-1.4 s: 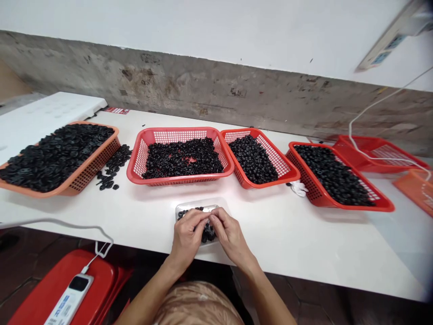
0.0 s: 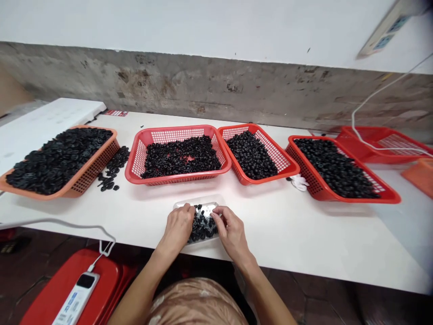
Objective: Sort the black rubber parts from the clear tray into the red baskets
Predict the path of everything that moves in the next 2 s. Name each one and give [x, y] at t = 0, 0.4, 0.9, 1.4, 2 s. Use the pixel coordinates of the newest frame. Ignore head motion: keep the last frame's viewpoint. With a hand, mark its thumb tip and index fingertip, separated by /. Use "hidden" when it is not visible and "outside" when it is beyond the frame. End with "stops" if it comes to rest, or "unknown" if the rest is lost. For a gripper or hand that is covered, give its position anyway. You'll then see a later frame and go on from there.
small black rubber part: hidden [198, 217] [195, 216] [195, 222] [195, 232]
left hand: [190, 214]/[196, 216] [197, 216]/[200, 212] [194, 215]/[196, 209] [191, 226]/[196, 209] [186, 240]/[197, 222]
right hand: [215, 213]/[213, 215] [209, 221]/[206, 224] [205, 220]/[201, 222] [202, 224]/[200, 229] [198, 234]/[201, 244]

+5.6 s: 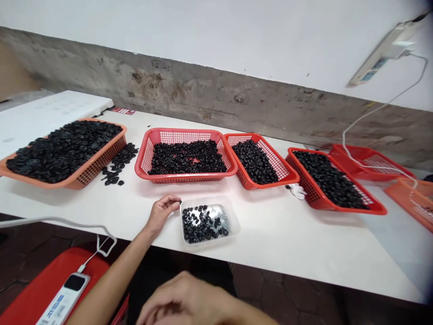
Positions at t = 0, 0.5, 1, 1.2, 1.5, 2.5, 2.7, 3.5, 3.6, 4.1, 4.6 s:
small black rubber part: [180, 201] [182, 202] [179, 203] [176, 200] [181, 207] [189, 213] [189, 219] [199, 223] [197, 222] [195, 222] [198, 225]
small black rubber cap: hidden hidden hidden hidden hidden hidden hidden [204, 212] [205, 212] [202, 218] [200, 223]
left hand: [180, 204]/[180, 201] [182, 204]/[183, 202] [180, 203]/[180, 201] [174, 202]/[175, 200] [179, 207]/[179, 207] [188, 211]/[188, 211] [189, 216]/[189, 214] [198, 224]/[199, 222] [196, 222]/[197, 221] [194, 222]/[196, 222] [199, 225]/[202, 227]

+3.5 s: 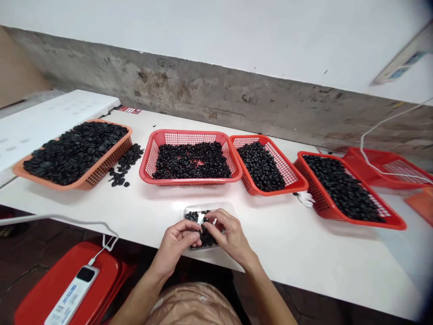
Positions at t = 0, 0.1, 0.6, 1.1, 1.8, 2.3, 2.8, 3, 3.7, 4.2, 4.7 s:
small black rubber part: [200, 232] [198, 230] [197, 231] [200, 234] [203, 237] [204, 239] [203, 243] [204, 243] [205, 250] [206, 249] hidden
small black rubber cap: [206, 219] [207, 219] [203, 227] [201, 233] [205, 236] hidden hidden hidden hidden hidden hidden
left hand: [200, 233]/[200, 230] [197, 231]/[198, 229] [196, 231]/[198, 230] [200, 235]/[204, 236] [202, 238]/[202, 224] [202, 238]/[200, 225] [203, 242]/[207, 243] [205, 247]/[210, 246] [205, 246]/[212, 244] [206, 248]/[214, 251] [209, 246]/[218, 242]
right hand: [208, 225]/[205, 220] [210, 224]/[207, 219] [204, 228]/[202, 225] [204, 235]/[196, 231] [209, 234]/[203, 232] [204, 246]/[200, 233] [206, 250]/[199, 238] [209, 246]/[199, 247] [201, 254]/[195, 237] [203, 253]/[197, 242] [206, 252]/[200, 241]

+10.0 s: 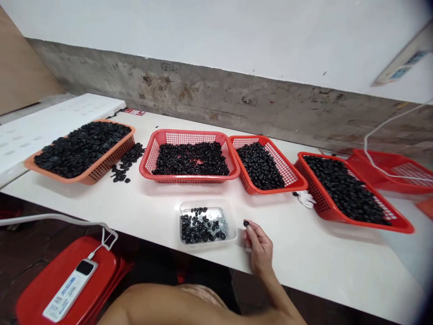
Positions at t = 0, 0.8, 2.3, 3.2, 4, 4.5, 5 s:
round black rubber part: [246, 223] hidden [199, 234] hidden [200, 228] [203, 226] [199, 230]
right hand: [248, 229]/[244, 223] [217, 211]/[216, 215] [208, 238]/[199, 232] [209, 210]/[206, 215] [205, 230]/[199, 227] [210, 224]/[203, 223] [207, 228]/[196, 224]

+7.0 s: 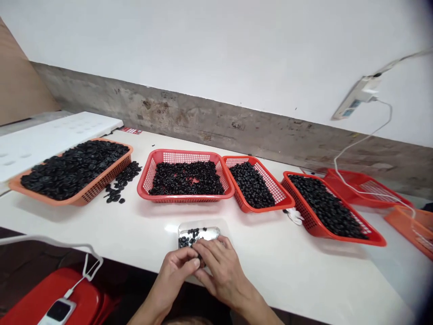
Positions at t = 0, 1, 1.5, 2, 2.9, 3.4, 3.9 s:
round black rubber part: [200, 259] [206, 262] [209, 264] [206, 264] hidden hidden hidden
left hand: [201, 259]/[202, 265] [205, 258]/[209, 261] [206, 260]/[209, 266] [207, 257]/[214, 255] [215, 271]/[221, 265] [185, 249]/[187, 248] [176, 249]/[178, 245]
right hand: [195, 264]/[192, 247] [201, 266]/[197, 255] [204, 267]/[202, 254] [201, 269]/[198, 252] [210, 278]/[205, 261] [246, 199]/[247, 190] [202, 239]/[199, 246]

